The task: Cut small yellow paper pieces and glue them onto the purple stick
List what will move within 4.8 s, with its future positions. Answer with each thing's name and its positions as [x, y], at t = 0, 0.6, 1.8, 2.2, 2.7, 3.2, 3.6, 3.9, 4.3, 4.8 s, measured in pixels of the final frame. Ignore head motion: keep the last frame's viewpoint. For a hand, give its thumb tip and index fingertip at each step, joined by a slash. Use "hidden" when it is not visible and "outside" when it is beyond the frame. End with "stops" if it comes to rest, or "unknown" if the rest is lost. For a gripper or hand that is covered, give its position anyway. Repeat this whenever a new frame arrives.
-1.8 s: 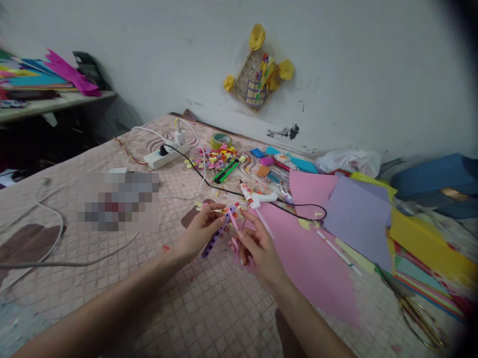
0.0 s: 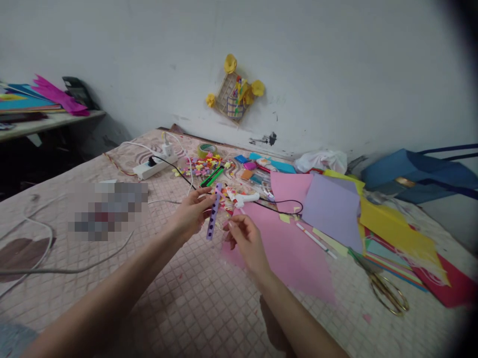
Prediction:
thin pink paper strip: [228, 221] [215, 200] [215, 195] [216, 196] [215, 200] [212, 208] [213, 221] [214, 211] stops
left hand: [217, 196]/[214, 190] [213, 197]/[208, 191] [214, 203]/[214, 204] [215, 205]/[215, 201] [214, 208]/[216, 209] [215, 214]/[217, 211] [209, 230]/[212, 229] [210, 221]/[208, 213] [213, 214]/[215, 212] [214, 216]/[215, 212]
right hand: [231, 223]/[231, 223] [218, 230]/[212, 231] [226, 229]/[217, 230] [226, 229]/[217, 231] [226, 229]/[216, 231] [221, 229]/[217, 233] [223, 231]/[215, 234] [225, 229]/[214, 231] [225, 230]/[213, 232] [220, 229]/[214, 233]

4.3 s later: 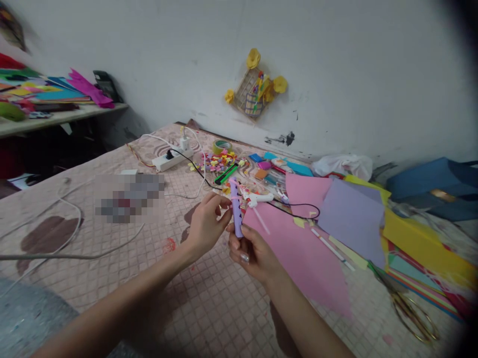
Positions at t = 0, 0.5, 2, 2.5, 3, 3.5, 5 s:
purple dotted paper stick: [236, 209] [235, 209] [230, 203] [230, 198] [225, 197] [224, 198] [226, 205]
left hand: [229, 211]/[231, 208] [230, 212]/[231, 209] [233, 217]/[232, 218] [230, 218]/[229, 217] stops
right hand: [241, 227]/[229, 229] [236, 226]/[229, 230] [238, 212]/[242, 204] [232, 212]/[229, 205] [237, 218]/[237, 219] [235, 221]/[230, 223] [236, 213]/[233, 220]

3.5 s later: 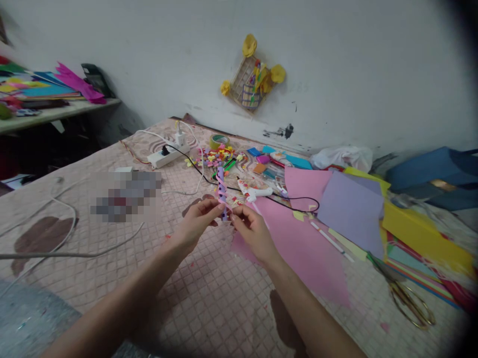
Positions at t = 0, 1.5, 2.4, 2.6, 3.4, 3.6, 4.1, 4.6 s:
purple dotted paper stick: [222, 193] [224, 200] [227, 206] [229, 205] [230, 205] [230, 206] [232, 203] [230, 201]
left hand: [225, 206]/[226, 208] [226, 210]/[226, 209] [226, 214]/[222, 220] [225, 222]/[225, 219] [227, 224]/[226, 224] [226, 223]/[226, 223] [229, 231]/[229, 219] [220, 223]/[222, 215]
right hand: [233, 217]/[228, 218] [234, 208]/[232, 215] [227, 212]/[229, 215] [229, 210]/[232, 214] [232, 210]/[233, 213] [231, 210]/[233, 214] [230, 209]/[233, 213] [226, 205]/[229, 210]

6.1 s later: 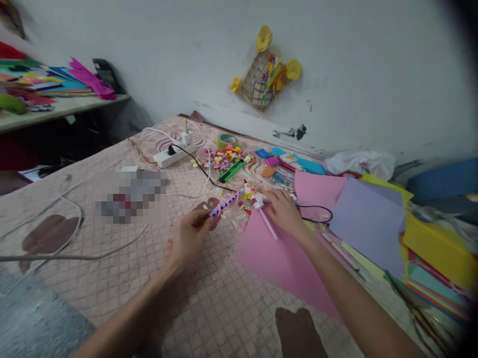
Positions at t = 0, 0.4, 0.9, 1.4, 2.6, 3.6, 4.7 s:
white hot glue gun: [258, 198] [258, 198] [269, 200] [239, 216] [239, 217] [251, 215] [277, 188]
right hand: [273, 206]/[262, 195] [275, 204]/[262, 194] [273, 208]/[268, 203] [251, 225]/[251, 229] [250, 226]/[253, 229] [258, 224]/[264, 229] [274, 202]/[276, 209]

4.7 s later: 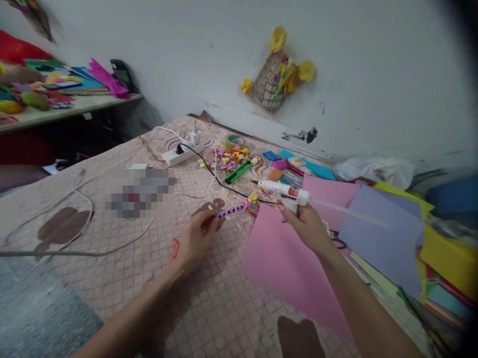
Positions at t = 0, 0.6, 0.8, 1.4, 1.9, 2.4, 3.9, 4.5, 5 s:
purple dotted paper stick: [233, 210] [217, 221] stops
thin pink paper strip: [233, 210] [216, 221] stops
white hot glue gun: [285, 192] [290, 183] [288, 184] [285, 188] [277, 192] [290, 190] [358, 189] [296, 185] [277, 185]
left hand: [219, 220]/[220, 214] [198, 239]/[193, 223] [211, 240]/[205, 243] [282, 213]/[282, 206] [279, 211]/[277, 207] [274, 221]/[280, 214] [279, 257]/[265, 258] [278, 262]/[274, 266] [272, 257]/[273, 262]
right hand: [281, 207]/[283, 214] [283, 194]/[282, 200] [283, 195]/[280, 196] [274, 195]/[272, 193] [276, 208]/[276, 199] [285, 203]/[283, 197] [342, 199]/[332, 198] [297, 198]/[294, 193] [283, 197]/[280, 189]

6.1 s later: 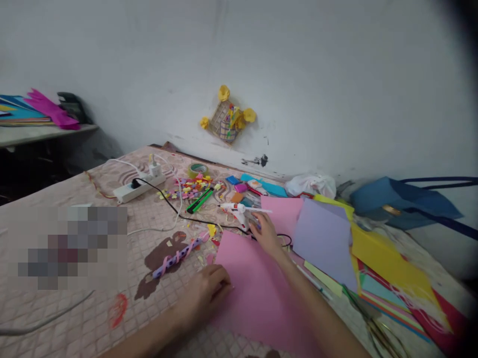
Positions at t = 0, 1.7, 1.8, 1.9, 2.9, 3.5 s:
light yellow paper sheet: [338, 204] [347, 206] [348, 206] [329, 185] [330, 187] [324, 220]
lavender paper sheet: [324, 238] [324, 238] [319, 232] [323, 234] [323, 234] [325, 251]
smaller pink paper sheet: [281, 215] [281, 215] [281, 215] [281, 215] [281, 215] [293, 210]
right hand: [252, 224]/[251, 212] [317, 196]/[318, 192] [320, 193]/[323, 189] [337, 182]/[341, 178] [330, 171]/[327, 171] [307, 196]/[308, 195]

